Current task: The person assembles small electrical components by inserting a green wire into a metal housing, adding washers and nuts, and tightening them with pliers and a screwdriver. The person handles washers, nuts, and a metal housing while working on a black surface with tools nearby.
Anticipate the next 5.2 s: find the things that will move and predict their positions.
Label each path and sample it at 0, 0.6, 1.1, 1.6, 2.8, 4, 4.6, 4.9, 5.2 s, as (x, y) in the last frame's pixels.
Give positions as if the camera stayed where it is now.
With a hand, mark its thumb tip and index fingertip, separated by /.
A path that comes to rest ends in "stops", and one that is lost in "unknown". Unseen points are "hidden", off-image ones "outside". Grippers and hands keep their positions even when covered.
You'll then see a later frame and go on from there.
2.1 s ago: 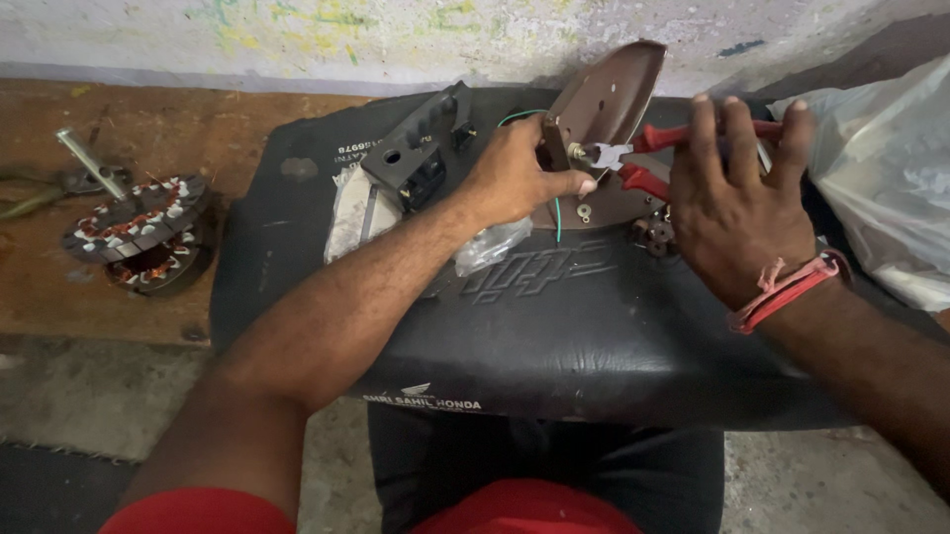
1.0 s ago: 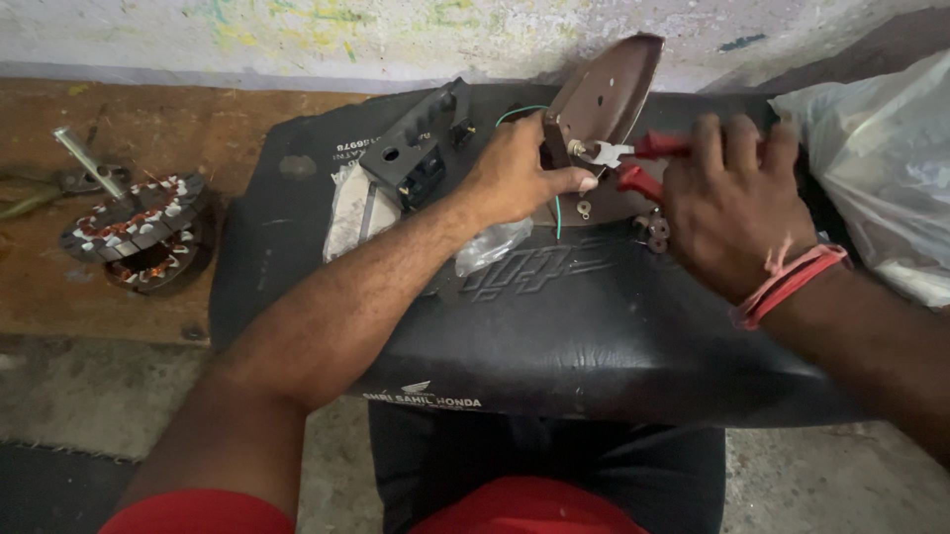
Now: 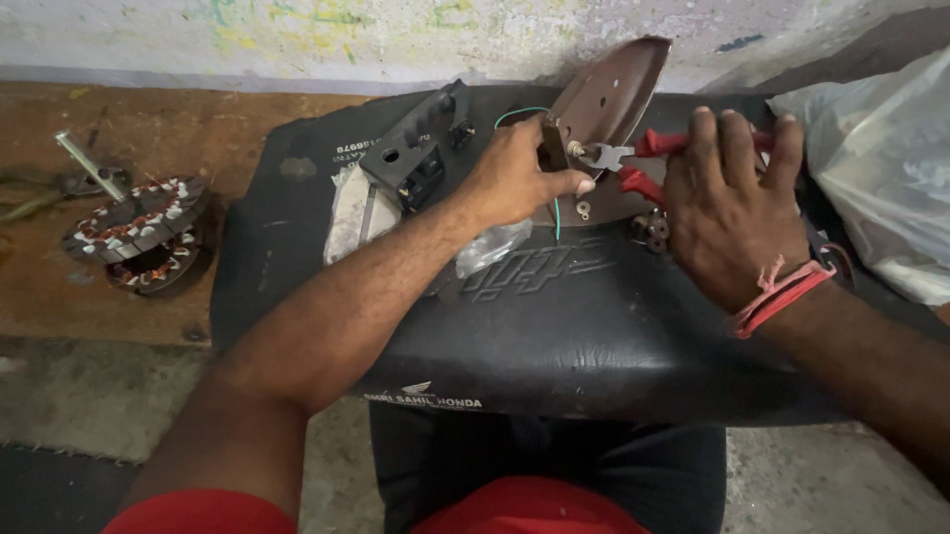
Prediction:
brown metal iron housing: (606, 104) (605, 106) (604, 104) (604, 103) (603, 103) (604, 102) (612, 114) (619, 102) (675, 100)
red-handled pliers: (656, 163) (652, 172) (660, 192) (667, 159) (658, 154) (664, 171) (735, 185) (726, 207) (726, 207)
green wire: (518, 111) (518, 112) (517, 111) (518, 109) (517, 109) (517, 110) (517, 110) (517, 109) (533, 76)
left hand: (588, 189)/(565, 148) (591, 186)/(570, 141) (586, 184)/(564, 140) (588, 185)/(567, 142) (591, 187)/(565, 143) (589, 188)/(565, 144) (590, 195)/(555, 156) (597, 190)/(569, 139) (594, 182)/(609, 133)
right hand: (676, 196)/(693, 152) (657, 212)/(683, 176) (654, 186)/(668, 201) (695, 202)/(700, 142) (688, 184)/(698, 135) (661, 192)/(667, 197) (739, 215)/(774, 194) (632, 219)/(654, 174) (596, 189)/(604, 167)

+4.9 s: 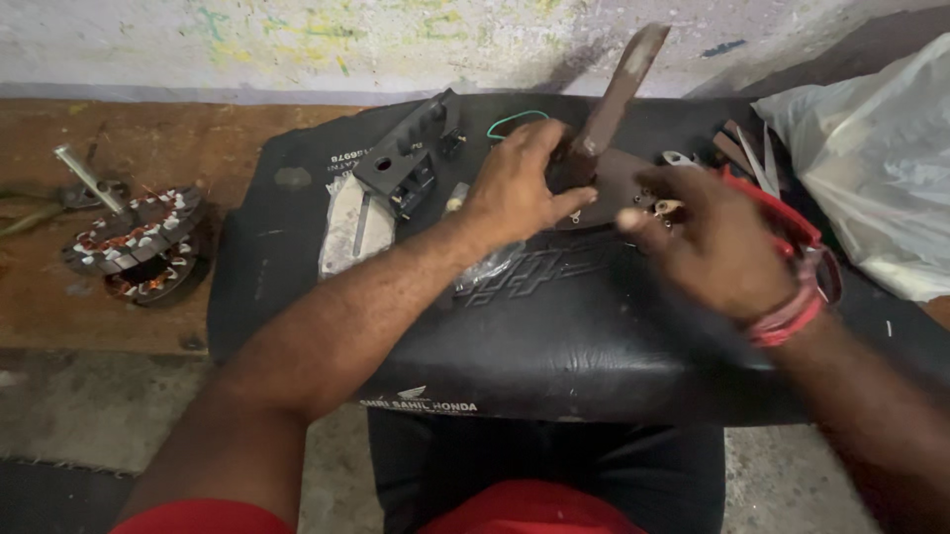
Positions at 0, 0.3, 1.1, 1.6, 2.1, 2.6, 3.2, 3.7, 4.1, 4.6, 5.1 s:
brown metal iron housing: (612, 107) (666, 104) (674, 101) (621, 109) (575, 179) (541, 195) (537, 194) (538, 195) (542, 195) stops
yellow-handled screwdriver: (801, 256) (801, 256) (801, 256) (801, 256) (801, 256) (801, 256) (801, 256) (754, 187) (783, 140) (796, 171) (756, 177)
scissors with black and red handles: (772, 193) (772, 193) (772, 193) (772, 193) (773, 186) (774, 182) (783, 222) hidden hidden hidden hidden
green wire: (511, 116) (525, 84) (600, 212) (614, 245) (559, 274) (553, 263) (555, 269) stops
left hand: (592, 195)/(563, 145) (589, 187)/(601, 139) (590, 209)/(591, 196) (625, 271)/(617, 235) (592, 180)/(603, 112) (571, 179)/(590, 107) (560, 168)/(581, 113) (562, 170)/(576, 111) (551, 163)/(581, 130) (548, 160)/(575, 105) (552, 160)/(577, 105)
right hand: (626, 224)/(648, 178) (589, 194)/(598, 172) (686, 195)/(662, 143) (684, 173)/(676, 147) (657, 149)/(636, 87) (743, 171)/(778, 166) (788, 249)/(806, 236) (768, 215)/(776, 201) (800, 163)/(809, 129) (789, 192)/(823, 166) (756, 201)/(868, 149)

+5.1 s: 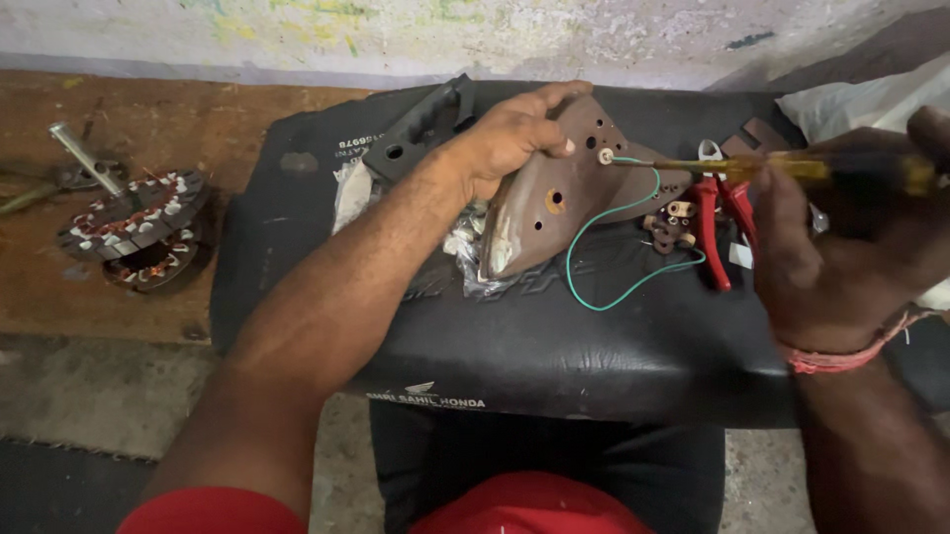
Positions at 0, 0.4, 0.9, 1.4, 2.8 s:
yellow-handled screwdriver: (794, 168) (786, 162) (783, 176) (760, 134) (697, 134)
right hand: (779, 194)/(906, 142) (768, 189)/(888, 144) (765, 190)/(880, 149) (766, 140)/(790, 96) (766, 127)/(786, 103)

